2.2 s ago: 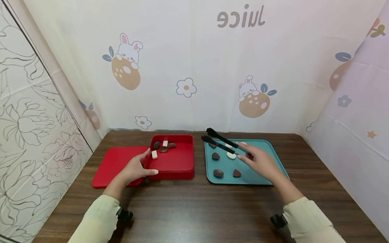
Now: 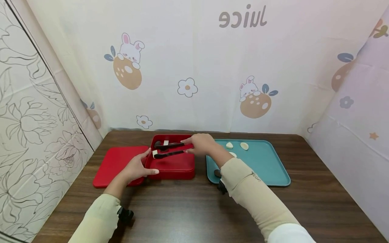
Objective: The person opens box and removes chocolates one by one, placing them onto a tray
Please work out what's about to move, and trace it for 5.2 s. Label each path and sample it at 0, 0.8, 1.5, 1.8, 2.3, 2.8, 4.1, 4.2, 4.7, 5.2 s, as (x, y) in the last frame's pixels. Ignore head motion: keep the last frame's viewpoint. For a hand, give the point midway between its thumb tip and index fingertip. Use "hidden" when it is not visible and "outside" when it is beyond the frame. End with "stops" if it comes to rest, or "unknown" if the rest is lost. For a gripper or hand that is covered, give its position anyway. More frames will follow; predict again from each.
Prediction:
black tongs: (176, 148) (171, 147) (171, 148) (173, 147) (180, 147) (186, 147) (203, 151) (206, 151) (221, 155) (235, 158)
white rectangular chocolate: (155, 153) (155, 153) (155, 152) (156, 151) (161, 151) (164, 150) (178, 147) (180, 147) (194, 148) (209, 148)
right hand: (189, 149) (184, 146) (186, 147) (188, 146) (194, 146) (199, 148) (221, 154) (224, 155) (238, 161) (254, 165)

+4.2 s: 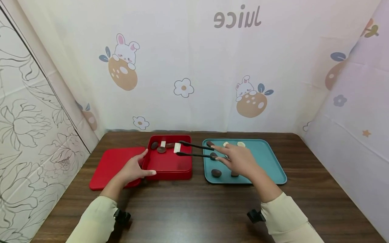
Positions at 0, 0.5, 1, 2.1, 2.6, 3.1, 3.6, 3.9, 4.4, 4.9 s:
black tongs: (202, 151) (218, 155) (232, 157) (260, 164) (267, 168) (267, 167) (267, 166) (266, 162) (254, 157) (242, 153)
white rectangular chocolate: (177, 148) (191, 148) (206, 148) (237, 151) (245, 155) stops
right hand: (220, 154) (235, 160) (251, 164) (279, 173) (285, 176) (284, 174) (284, 173) (283, 169) (272, 164) (260, 160)

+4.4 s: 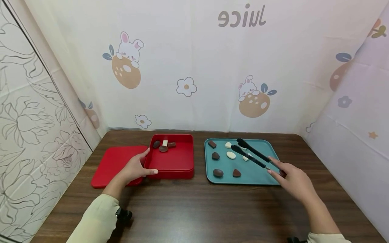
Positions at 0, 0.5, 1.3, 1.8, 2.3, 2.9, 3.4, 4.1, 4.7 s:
black tongs: (257, 157) (244, 153) (218, 144) (204, 143) (191, 143) (182, 144) (181, 146) stops
right hand: (275, 165) (263, 161) (236, 149) (219, 146) (204, 144) (195, 144) (192, 146) (191, 148) (194, 148)

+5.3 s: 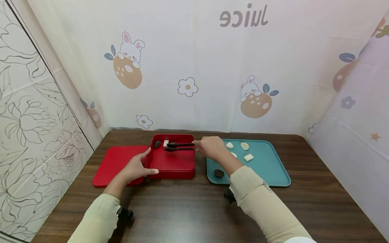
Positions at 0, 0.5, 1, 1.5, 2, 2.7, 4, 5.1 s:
black tongs: (188, 146) (194, 146) (202, 146) (211, 148) (224, 151) (243, 157) (276, 174) (284, 180)
brown oval chocolate: (167, 148) (171, 147) (176, 144) (186, 143) (197, 142) (216, 144) (247, 164) (257, 171)
right hand: (201, 148) (207, 148) (216, 149) (226, 152) (239, 156) (261, 164) (298, 183) (305, 187)

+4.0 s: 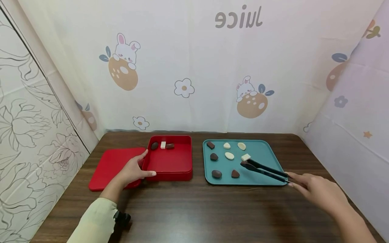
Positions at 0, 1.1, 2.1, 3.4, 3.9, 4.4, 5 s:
black tongs: (273, 173) (280, 179) (262, 168) (218, 149) (201, 146) (193, 144) (187, 141)
brown oval chocolate: (244, 163) (254, 170) (255, 174) stops
right hand: (295, 181) (301, 185) (281, 176) (235, 155) (216, 149) (207, 145) (200, 142)

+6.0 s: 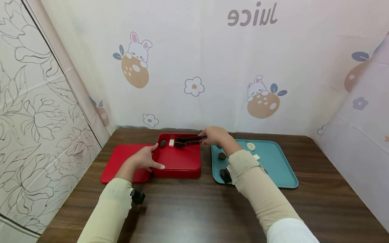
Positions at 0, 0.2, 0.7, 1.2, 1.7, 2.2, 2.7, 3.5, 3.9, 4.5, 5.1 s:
black tongs: (194, 140) (194, 141) (197, 141) (202, 143) (208, 144) (217, 147) (226, 149) (246, 152) (258, 151) (272, 153) (277, 154)
brown rectangular chocolate: (178, 143) (177, 143) (179, 143) (180, 143) (185, 143) (191, 143) (199, 144) (219, 142) (234, 138) (249, 138) (258, 140)
right hand: (206, 140) (207, 141) (210, 141) (215, 144) (223, 146) (233, 150) (244, 154) (267, 159) (279, 160) (292, 162) (297, 165)

